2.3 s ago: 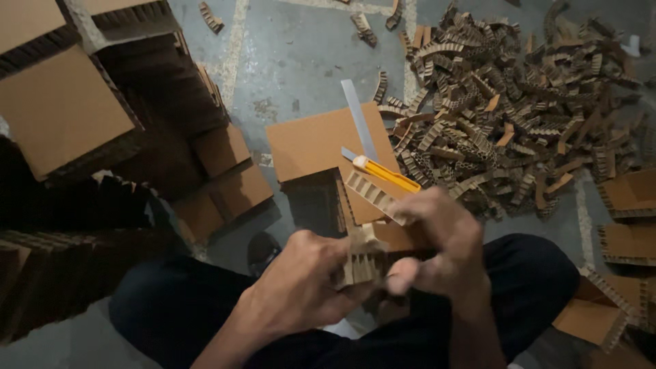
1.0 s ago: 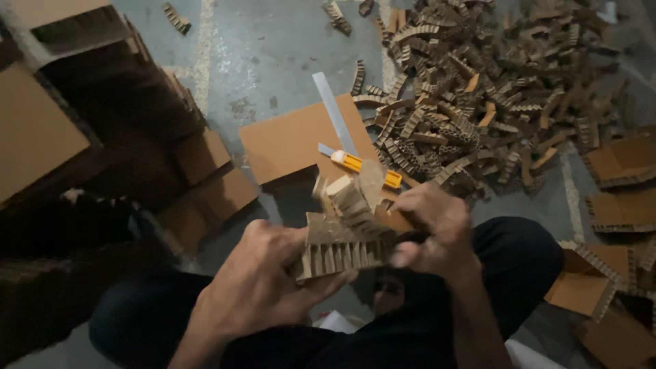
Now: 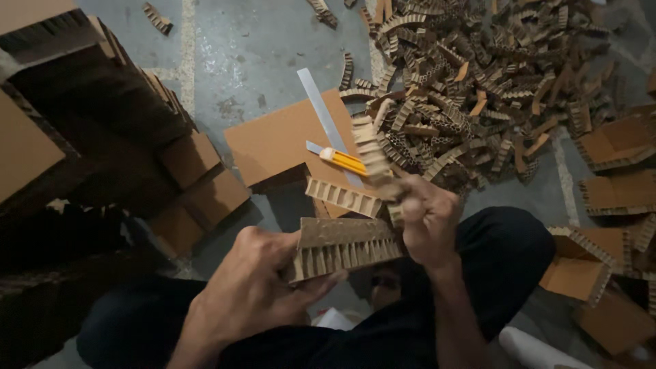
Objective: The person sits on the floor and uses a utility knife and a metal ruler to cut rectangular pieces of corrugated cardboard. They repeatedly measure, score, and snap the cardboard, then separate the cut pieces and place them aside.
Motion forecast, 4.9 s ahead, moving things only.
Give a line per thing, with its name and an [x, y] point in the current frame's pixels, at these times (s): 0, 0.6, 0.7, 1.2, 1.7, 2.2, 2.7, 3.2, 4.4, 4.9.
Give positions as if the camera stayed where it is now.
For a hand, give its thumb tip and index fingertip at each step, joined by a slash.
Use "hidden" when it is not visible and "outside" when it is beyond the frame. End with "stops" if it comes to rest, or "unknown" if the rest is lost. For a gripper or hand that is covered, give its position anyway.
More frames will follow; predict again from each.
folded honeycomb cardboard piece: [346, 236] [352, 247] [354, 245] [362, 249] [349, 234] [354, 205] [346, 203] [341, 211] [338, 200] [118, 165]
torn honeycomb strip with paper flap: [371, 154] [317, 153] stops
short torn honeycomb strip: [396, 210] [401, 217] [414, 207] [499, 177] hidden hidden hidden hidden hidden hidden
thin curved cardboard strip: hidden hidden hidden hidden hidden hidden [351, 221] [353, 211] [492, 118] hidden
left hand: [337, 280]/[337, 245] [329, 287]/[333, 261] [333, 286]/[336, 261] [319, 285]/[318, 276] [344, 272]/[351, 238] [341, 228]/[329, 198] [340, 247]/[330, 232] [362, 250]/[330, 249] [329, 267]/[306, 180] [96, 226]/outside
right hand: [408, 198]/[399, 190] [402, 234]/[416, 221] [415, 224]/[424, 222] [526, 196]/[474, 205] [418, 236]/[422, 160] [383, 214]/[388, 182] [382, 193]/[371, 162] [349, 263]/[363, 212] [498, 196]/[498, 181] [332, 187]/[321, 169]

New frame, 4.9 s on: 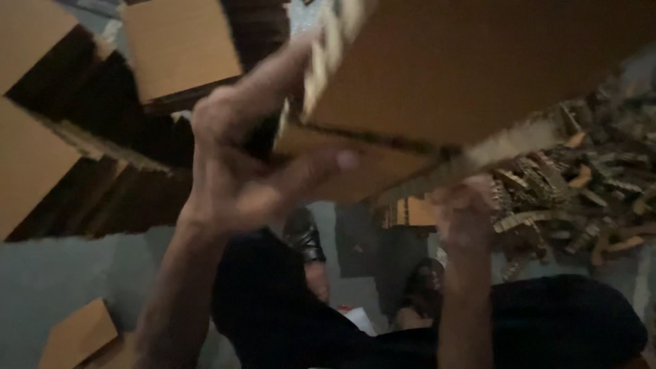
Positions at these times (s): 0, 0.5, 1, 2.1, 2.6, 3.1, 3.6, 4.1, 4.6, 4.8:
folded honeycomb cardboard piece: [420, 103] [271, 142] [274, 145] [263, 141] [262, 141] [263, 139] [269, 150] [271, 160] [273, 139] [273, 139]
left hand: [339, 148]/[324, 39] [204, 199]/[190, 173] [243, 204]/[253, 195] [252, 180]/[226, 173] [244, 177]/[223, 169] [237, 177]/[219, 161] [235, 156]/[222, 151] [234, 160]/[233, 163] [226, 189]/[220, 198] [215, 231]/[208, 234]
right hand: [456, 197]/[452, 175] [356, 122]/[382, 85] [303, 110]/[319, 84] [308, 177]/[317, 137] [302, 167]/[309, 133] [303, 171]/[305, 143] [304, 116]/[328, 113] [307, 119]/[308, 117] [265, 150]/[286, 141] [282, 207]/[295, 186]

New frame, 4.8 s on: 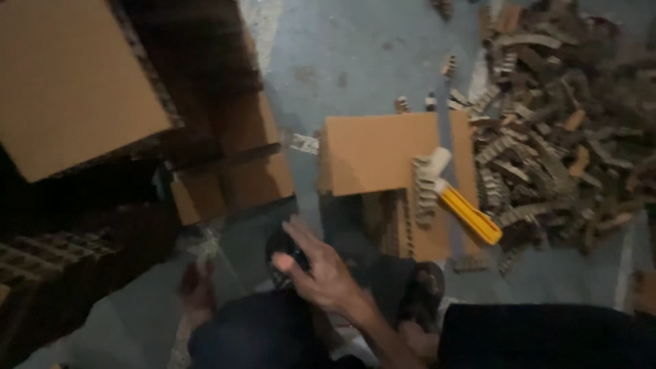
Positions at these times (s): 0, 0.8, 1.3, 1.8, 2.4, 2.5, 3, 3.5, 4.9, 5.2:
yellow utility knife: [467, 213] [467, 213] [467, 213] [467, 213] [467, 213] [467, 213] [467, 213] [607, 219] [509, 268] [546, 266]
stack of L-shaped cardboard sheets: [408, 164] [408, 164] [408, 164] [408, 164] [431, 154] [432, 157] [485, 179] stops
torn honeycomb strip with paper flap: [427, 187] [520, 186] hidden hidden hidden hidden hidden hidden hidden hidden
left hand: [197, 260]/[189, 261] [432, 198]/[435, 93] [400, 173]/[428, 107] [456, 203]/[434, 176] [395, 217]/[394, 220] [397, 225]/[395, 228] [394, 259]/[381, 256] [419, 206]/[448, 125] [425, 202]/[454, 131] [421, 203]/[448, 132]
right hand: [279, 255]/[289, 222] [517, 222]/[527, 188] [464, 250]/[514, 201] [517, 217]/[492, 208] [454, 232]/[440, 231] [453, 236]/[439, 234] [551, 225]/[550, 214] [586, 228]/[592, 206] [492, 277]/[528, 241] [541, 267]/[553, 238]

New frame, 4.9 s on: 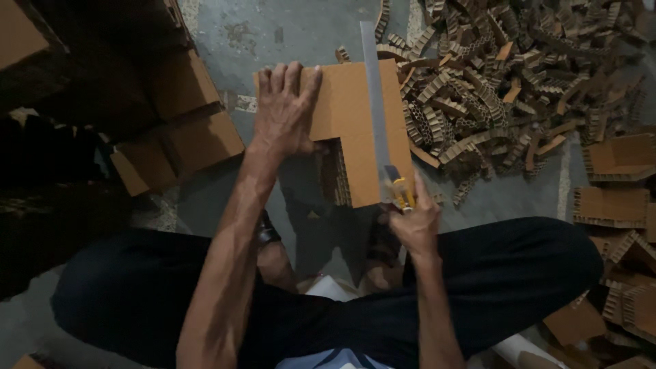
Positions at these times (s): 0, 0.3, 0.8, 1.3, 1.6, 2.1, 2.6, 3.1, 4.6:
yellow utility knife: [403, 195] [424, 183] [349, 107] [346, 102] [347, 92] [356, 141] [410, 191] [398, 206] [389, 212]
metal ruler: [376, 111] [376, 111] [376, 111] [376, 111] [376, 111] [376, 111] [376, 111] [374, 106] [338, 123]
left hand: [315, 150]/[316, 68] [312, 151]/[313, 70] [316, 150]/[307, 70] [320, 153]/[307, 69] [318, 150]/[307, 68] [323, 142]/[309, 73] [323, 160]/[312, 73] [347, 165]/[316, 72] [348, 167]/[326, 79]
right hand: [391, 207]/[416, 164] [418, 186]/[432, 155] [347, 116]/[352, 84] [345, 110]/[346, 82] [346, 95]/[333, 64] [360, 152]/[352, 126] [389, 190]/[414, 180] [386, 197]/[393, 185] [370, 208]/[371, 190]

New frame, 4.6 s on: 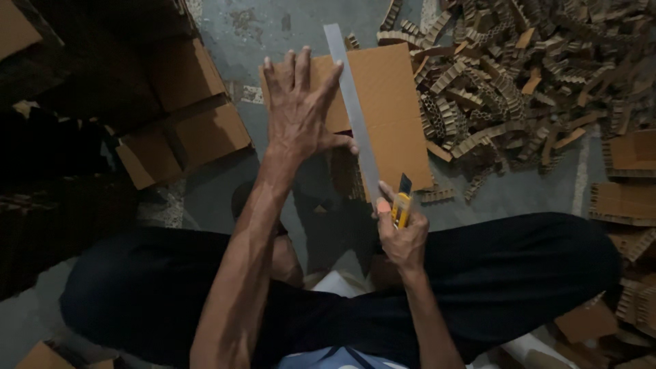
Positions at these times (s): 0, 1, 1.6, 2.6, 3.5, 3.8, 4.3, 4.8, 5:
left hand: [360, 158]/[339, 63] [359, 160]/[340, 63] [359, 160]/[341, 63] [358, 159]/[340, 64] [360, 157]/[313, 56] [360, 156]/[314, 56] [360, 158]/[313, 58] [359, 156]/[314, 58] [359, 155]/[320, 57]

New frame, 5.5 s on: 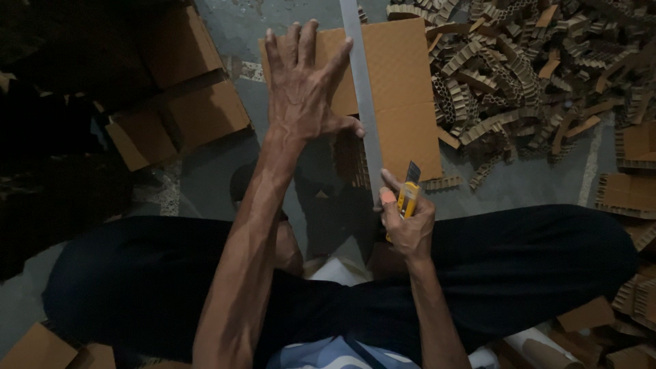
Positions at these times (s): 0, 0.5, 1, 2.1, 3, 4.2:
left hand: [366, 142]/[350, 39] [362, 138]/[351, 40] [362, 139]/[351, 40] [366, 143]/[349, 41] [364, 142]/[348, 41] [356, 135]/[336, 40]

